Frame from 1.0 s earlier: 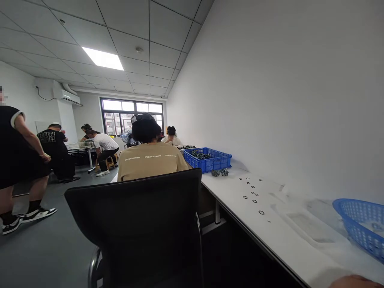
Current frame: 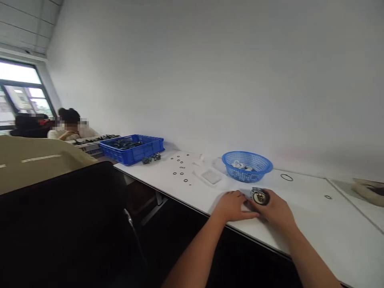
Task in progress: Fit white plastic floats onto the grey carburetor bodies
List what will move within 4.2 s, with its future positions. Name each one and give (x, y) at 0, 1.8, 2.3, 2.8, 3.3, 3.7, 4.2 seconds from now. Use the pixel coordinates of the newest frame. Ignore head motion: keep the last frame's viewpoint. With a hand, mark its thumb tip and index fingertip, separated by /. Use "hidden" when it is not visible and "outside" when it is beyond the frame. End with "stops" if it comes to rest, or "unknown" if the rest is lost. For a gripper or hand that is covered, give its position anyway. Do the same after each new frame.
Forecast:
grey carburetor body with white float: (259, 197) outside stops
left hand: (259, 218)/(247, 204) (251, 207)/(245, 201) (249, 206)/(245, 201) stops
right hand: (250, 197)/(258, 192) outside outside (332, 243)/(346, 238) (274, 230)/(276, 213) (275, 230)/(277, 213) (278, 232)/(278, 216)

